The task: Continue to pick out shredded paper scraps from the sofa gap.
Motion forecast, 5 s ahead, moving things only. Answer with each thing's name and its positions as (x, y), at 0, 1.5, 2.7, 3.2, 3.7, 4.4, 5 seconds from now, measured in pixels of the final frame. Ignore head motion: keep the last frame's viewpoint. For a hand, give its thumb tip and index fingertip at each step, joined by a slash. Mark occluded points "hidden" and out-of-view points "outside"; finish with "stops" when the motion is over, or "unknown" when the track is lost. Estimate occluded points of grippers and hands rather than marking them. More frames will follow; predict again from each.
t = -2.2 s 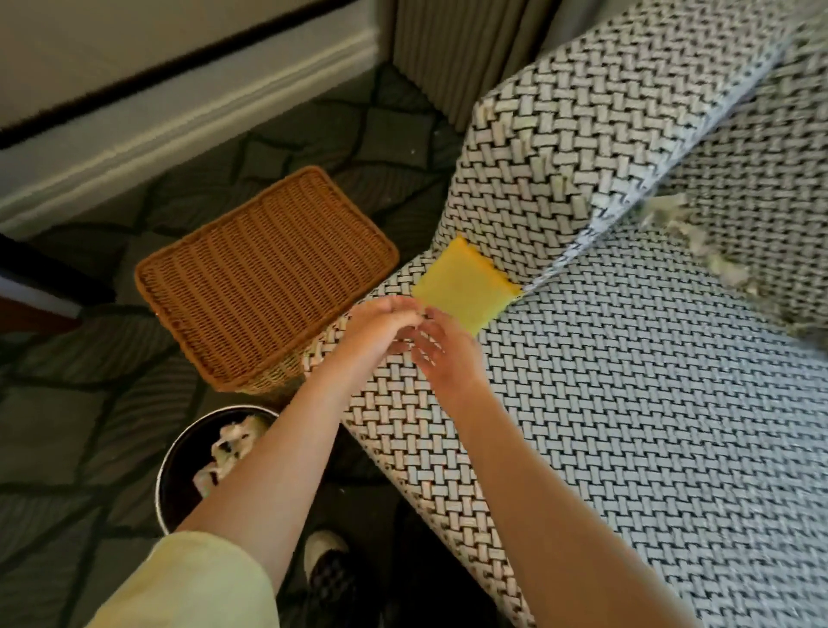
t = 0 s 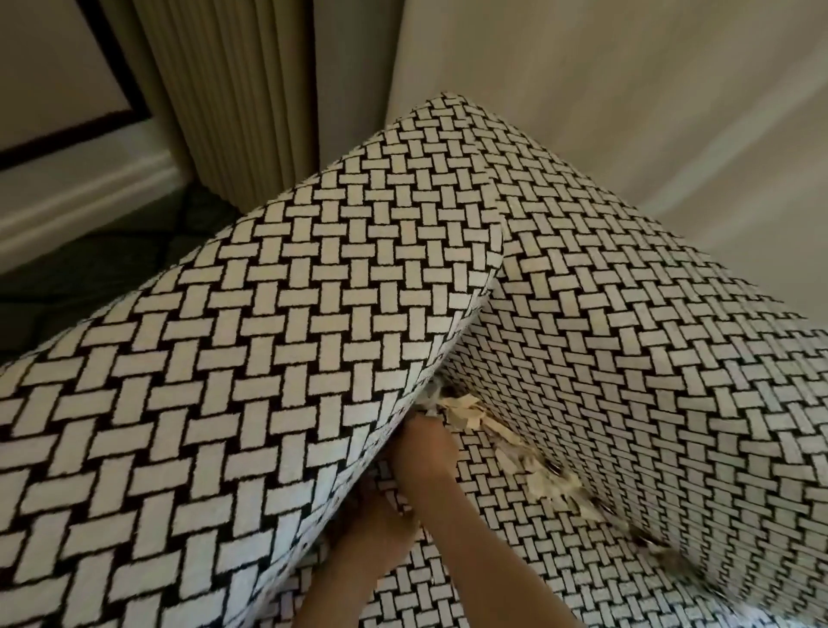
silver coin: hidden (424, 448) hidden (429, 483) (435, 512) hidden hidden
silver coin: hidden hidden hidden (455, 443) hidden hidden outside
left hand: (410, 481)/(371, 434) (394, 442)/(414, 413) (438, 417)/(440, 407) (425, 452)/(447, 449) (425, 480)/(445, 487) outside outside
right hand: (405, 430)/(400, 429) (424, 434)/(420, 449) (469, 407)/(468, 395) (466, 429)/(453, 424) (460, 469)/(462, 481) outside outside

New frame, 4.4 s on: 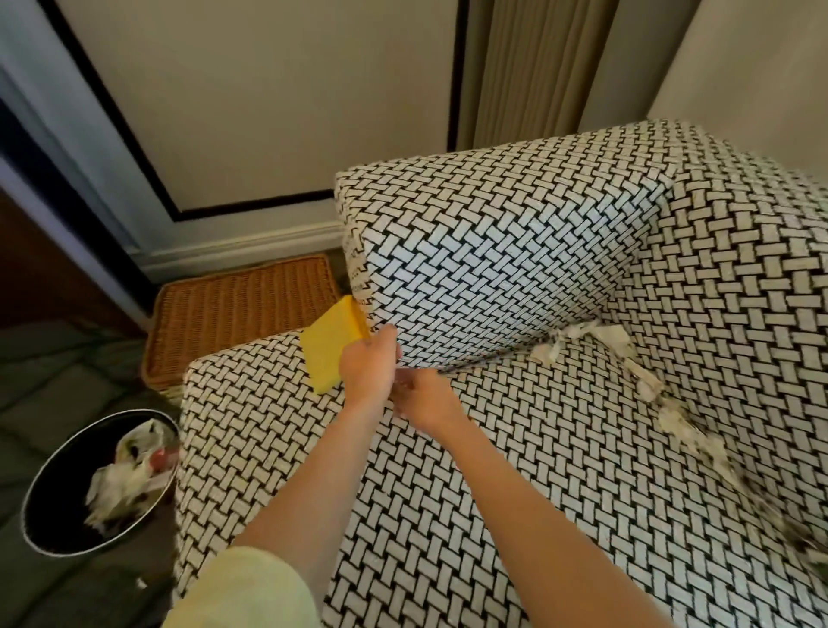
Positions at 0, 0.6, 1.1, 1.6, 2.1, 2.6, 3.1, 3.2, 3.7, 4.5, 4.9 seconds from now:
yellow zip pouch: (329, 343) (329, 343) (368, 377) (379, 373) stops
bunch of white paper scraps: (589, 337) (589, 337) (589, 337) (589, 337) (589, 337) (589, 337) (589, 337) (553, 343) (554, 342) (570, 340) (582, 344)
left hand: (389, 329)/(402, 351) (346, 320)/(358, 307) (352, 329)/(364, 312) (374, 335)/(376, 331) (470, 319)/(459, 341) (522, 366)/(495, 367) (539, 347)/(516, 369) (537, 346)/(521, 362) (542, 356)/(553, 354) (558, 353)/(577, 336) (564, 366)/(580, 329)
right hand: (387, 378)/(378, 384) (376, 353)/(378, 368) (373, 373)/(388, 385) (400, 356)/(396, 379) (459, 339)/(447, 349) (533, 378)/(556, 335) (532, 359)/(563, 314) (539, 352)/(572, 311) (535, 337)/(566, 323) (559, 332)/(565, 344) (568, 337)/(566, 321)

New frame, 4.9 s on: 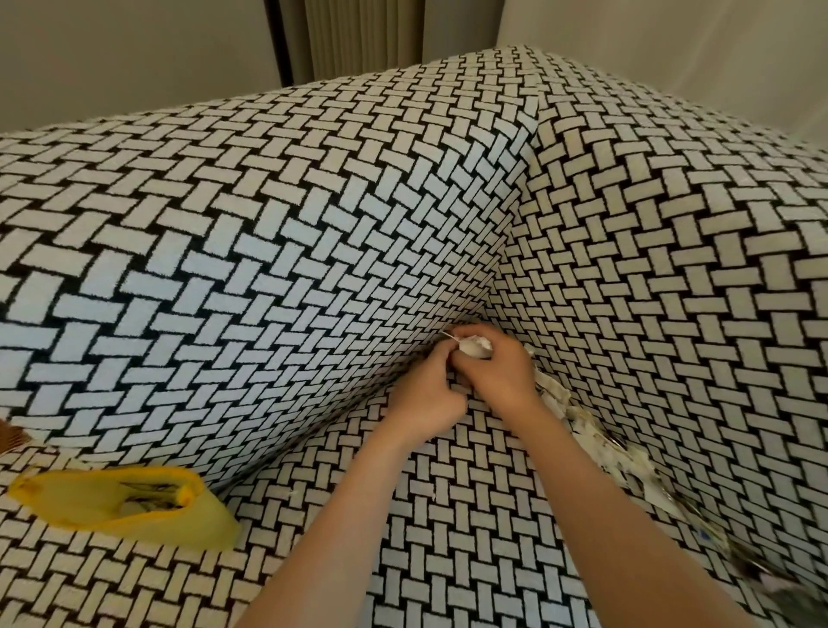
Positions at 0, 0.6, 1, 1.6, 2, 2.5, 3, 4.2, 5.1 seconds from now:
bunch of white paper scraps: (475, 347) (507, 393) (513, 421) (510, 385) (502, 368) (535, 354) (542, 360) (408, 437) (406, 411)
left hand: (454, 396)/(466, 337) (468, 412)/(499, 380) (480, 401)/(495, 392) (456, 394)/(450, 367) (489, 372)/(464, 322) (498, 331)/(478, 338) (486, 319)/(491, 317) (413, 357)/(438, 374) (411, 378)/(403, 382)
right hand: (453, 354)/(446, 332) (469, 389)/(465, 372) (469, 416)/(459, 376) (511, 389)/(518, 371) (508, 369)/(512, 369) (525, 363)/(528, 360) (525, 362)/(523, 361) (413, 375)/(413, 395) (439, 356)/(437, 344)

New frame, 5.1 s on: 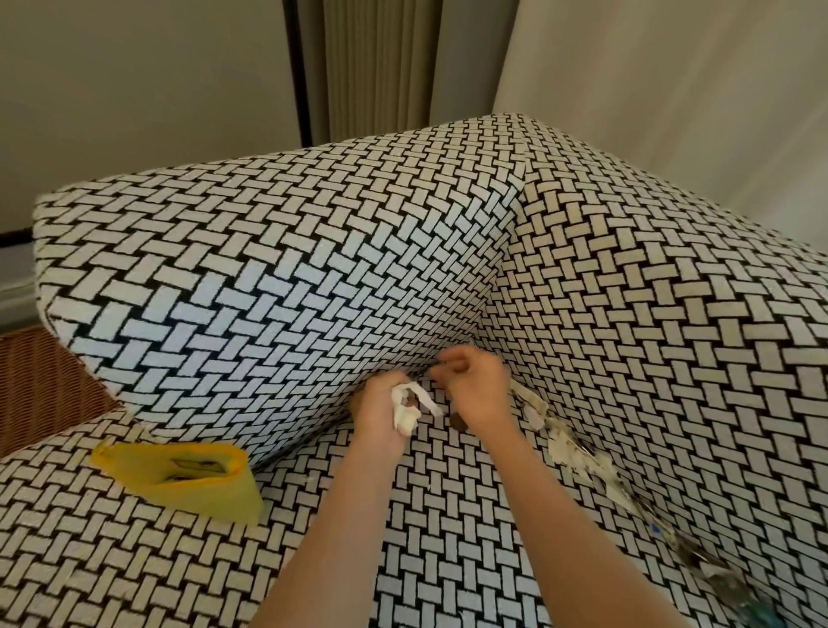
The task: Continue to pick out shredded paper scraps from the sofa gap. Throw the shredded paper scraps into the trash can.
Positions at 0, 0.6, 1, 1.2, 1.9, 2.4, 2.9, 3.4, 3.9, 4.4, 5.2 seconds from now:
bunch of white paper scraps: (410, 405) (418, 396) (416, 393) (414, 394) (413, 398) (406, 407) (448, 400) (452, 362) (116, 416) hidden outside
left hand: (409, 386)/(403, 388) (417, 358)/(408, 376) (417, 369)/(410, 381) (417, 373)/(409, 382) (417, 377)/(408, 385) (421, 386)/(414, 392) (457, 337)/(454, 358) (423, 290)/(479, 327) (205, 299)/(215, 315) outside outside
right hand: (434, 367)/(432, 358) (453, 354)/(437, 346) (475, 359)/(472, 349) (470, 357)/(468, 352) (468, 349)/(464, 346) (508, 355)/(493, 346) (517, 304)/(500, 300) (471, 300)/(462, 293) (221, 333)/(202, 316) outside outside

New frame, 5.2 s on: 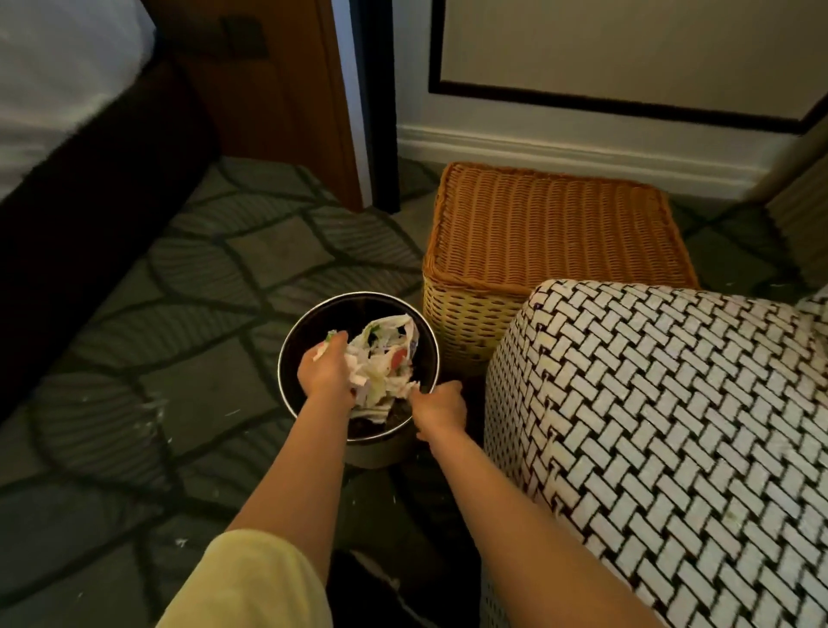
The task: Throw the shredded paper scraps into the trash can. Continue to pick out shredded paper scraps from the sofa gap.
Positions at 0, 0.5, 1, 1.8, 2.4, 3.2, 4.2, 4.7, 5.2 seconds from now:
bunch of white paper scraps: (362, 372) (370, 393) (385, 416) (446, 499) (446, 499) hidden hidden hidden hidden
left hand: (349, 333)/(343, 342) (361, 362)/(355, 368) (368, 369)/(371, 388) (472, 315)/(474, 323) outside outside outside outside outside
right hand: (410, 389)/(437, 388) (414, 415)/(448, 389) (428, 431)/(454, 409) (500, 364)/(503, 342) outside outside outside outside outside

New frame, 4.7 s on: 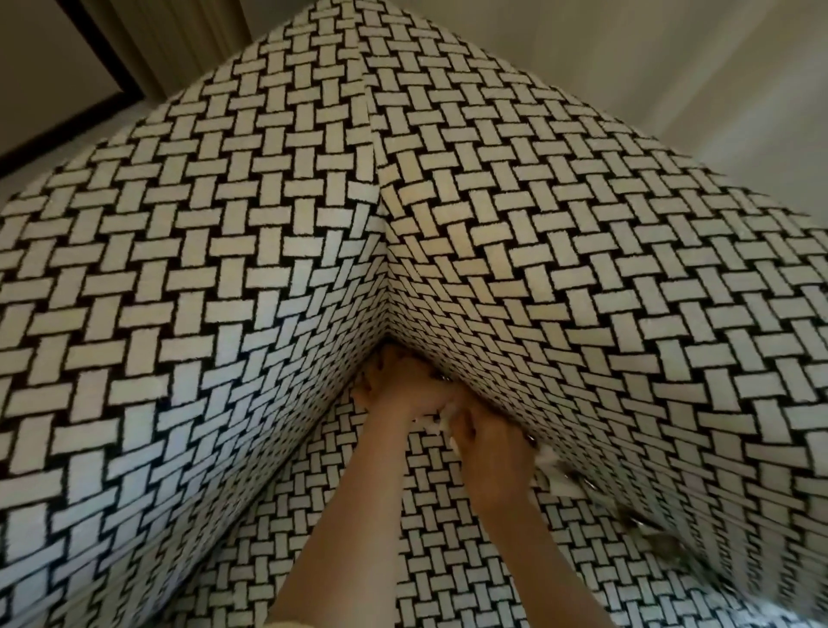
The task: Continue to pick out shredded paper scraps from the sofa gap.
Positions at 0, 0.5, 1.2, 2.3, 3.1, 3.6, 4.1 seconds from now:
white paper scrap: (446, 417) (445, 414) (443, 411) hidden (464, 455) stops
left hand: (466, 390)/(419, 345) (449, 371)/(431, 359) (432, 361)/(428, 364) (384, 420)/(394, 399) (425, 428)/(429, 399) (458, 429)/(460, 397) (457, 489)/(460, 417)
right hand: (455, 413)/(463, 412) (469, 390)/(472, 403) (455, 378)/(451, 394) (450, 400)/(439, 419) (489, 443)/(467, 452) (486, 421)/(466, 381) (482, 415)/(472, 403)

